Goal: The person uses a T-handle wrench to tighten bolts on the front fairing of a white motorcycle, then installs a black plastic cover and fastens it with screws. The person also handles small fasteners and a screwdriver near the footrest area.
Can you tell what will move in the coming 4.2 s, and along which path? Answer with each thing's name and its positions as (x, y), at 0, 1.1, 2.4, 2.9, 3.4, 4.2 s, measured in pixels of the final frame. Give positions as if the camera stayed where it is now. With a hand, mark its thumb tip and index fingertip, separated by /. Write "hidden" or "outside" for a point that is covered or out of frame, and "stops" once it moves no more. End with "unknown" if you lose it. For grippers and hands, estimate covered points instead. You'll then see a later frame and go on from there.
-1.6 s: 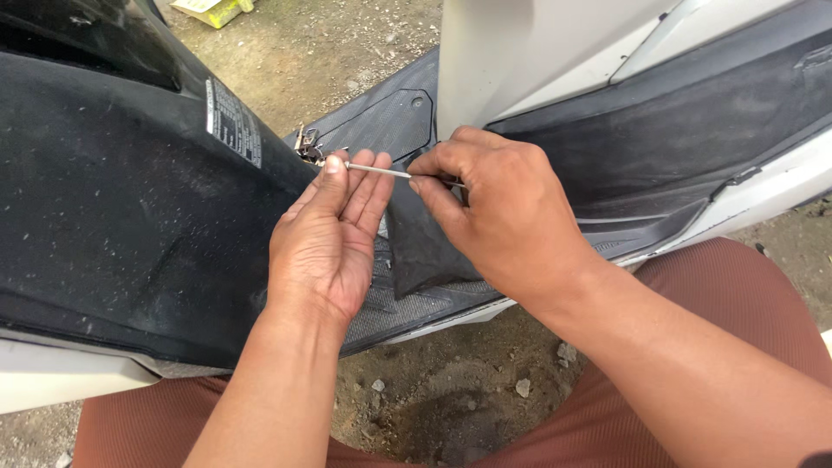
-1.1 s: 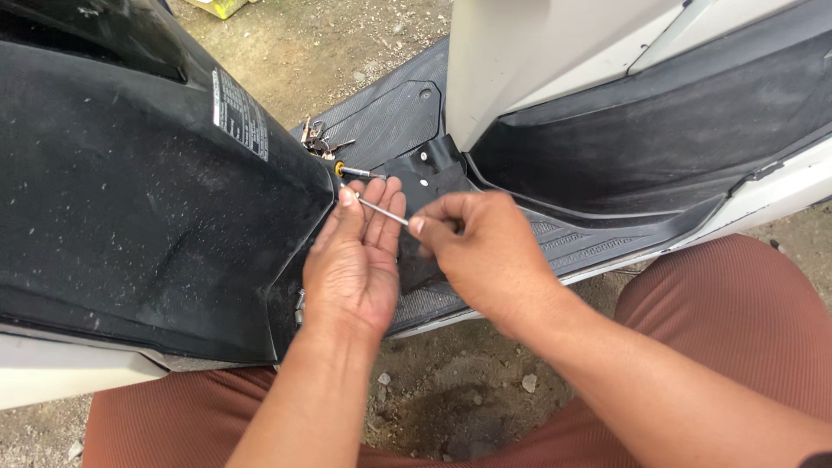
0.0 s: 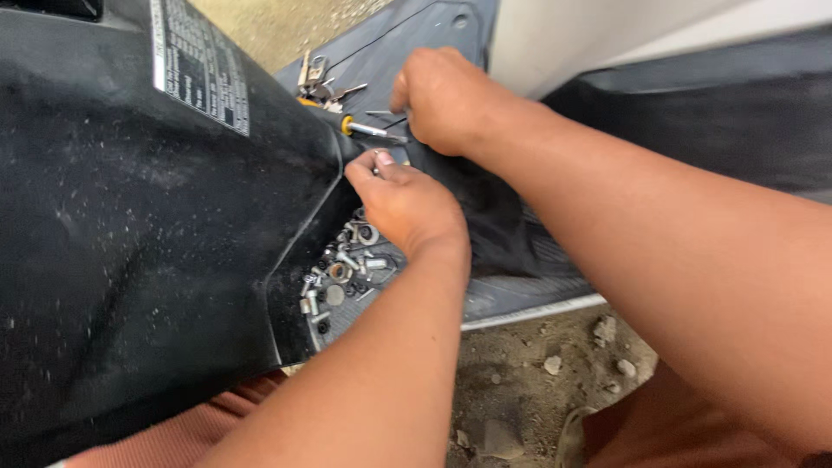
dark steel hex key: hidden hidden (368, 90) (418, 88) (558, 84) (586, 45)
small silver bolt: hidden hidden hidden (412, 152) (496, 94) (471, 48)
yellow and black screwdriver: (341, 122) hidden (371, 64) (414, 59) stops
left hand: (380, 158)/(379, 154) (402, 147)/(405, 146) (391, 151)/(394, 152) (402, 145)/(415, 140) (469, 86)/(509, 79) (463, 59)/(476, 23)
right hand: (414, 113)/(398, 108) (347, 95)/(339, 97) (377, 97)/(384, 104) (520, 146)/(481, 116) (614, 47)/(617, 30) (634, 40)/(669, 21)

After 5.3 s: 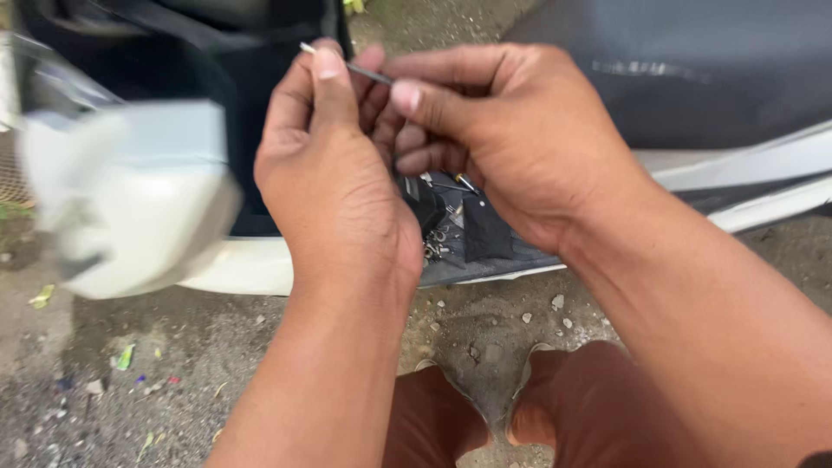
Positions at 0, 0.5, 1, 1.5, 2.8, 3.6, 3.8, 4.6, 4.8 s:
dark steel hex key: (373, 75) outside (311, 5) hidden hidden hidden hidden hidden hidden
small silver bolt: (312, 49) outside outside hidden hidden hidden hidden hidden hidden
left hand: (324, 55)/(346, 44) outside (312, 10)/(282, 10) (315, 16)/(282, 31) (301, 16)/outside (311, 31)/outside (312, 44)/outside (308, 11)/outside (301, 9)/(291, 6)
right hand: (407, 91)/(388, 74) outside/(356, 1) (333, 6)/(320, 12) (321, 11)/(311, 15) outside/(313, 12) outside outside outside outside/(310, 9)

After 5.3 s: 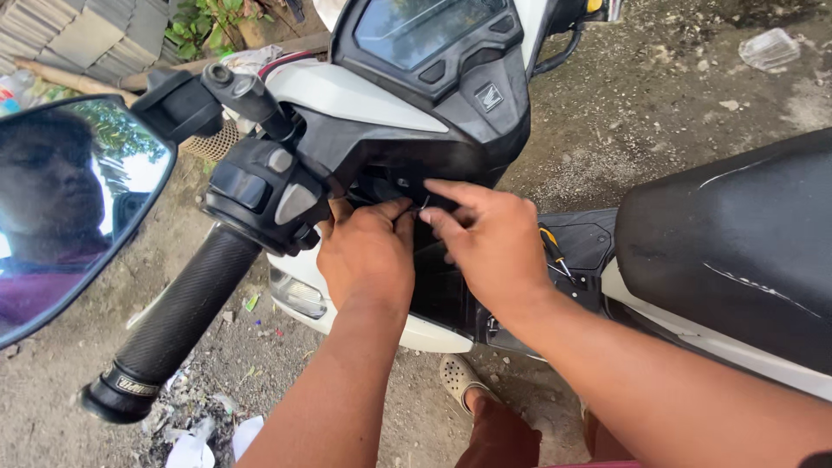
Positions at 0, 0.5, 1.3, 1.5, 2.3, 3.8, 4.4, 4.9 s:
left hand: (403, 221)/(400, 203) (405, 214)/(394, 206) (401, 212)/(397, 204) (403, 218)/(395, 200) (396, 209)/(384, 189) (406, 216)/(367, 184) (400, 221)/(380, 196) (406, 211)/(395, 191)
right hand: (425, 221)/(429, 195) (409, 193)/(411, 212) (398, 187)/(408, 222) (419, 191)/(420, 213) (405, 193)/(430, 211) (400, 174)/(422, 197) (402, 192)/(405, 180) (417, 207)/(405, 177)

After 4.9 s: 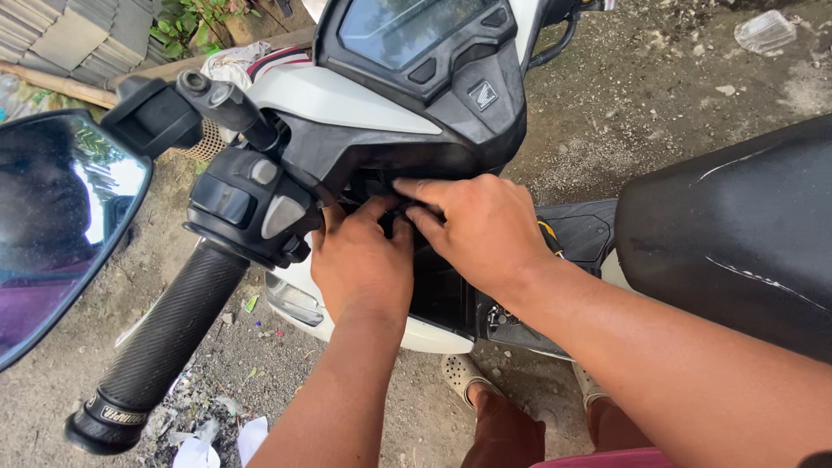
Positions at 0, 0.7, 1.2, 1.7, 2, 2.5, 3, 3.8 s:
dark steel hex key: hidden (409, 193) (415, 225) (415, 209) (407, 209) (407, 207) (402, 216) (399, 213)
left hand: (401, 219)/(390, 197) (408, 226)/(377, 191) (352, 215)/(324, 195) (308, 173)/(307, 182) (313, 160)/(301, 186) (304, 165)/(303, 183) (380, 221)/(354, 194) (403, 229)/(383, 200)
right hand: (414, 216)/(401, 184) (421, 192)/(421, 172) (441, 222)/(435, 207) (428, 222)/(425, 195) (420, 218)/(417, 200) (416, 218)/(414, 203) (423, 225)/(417, 203) (418, 224)/(411, 209)

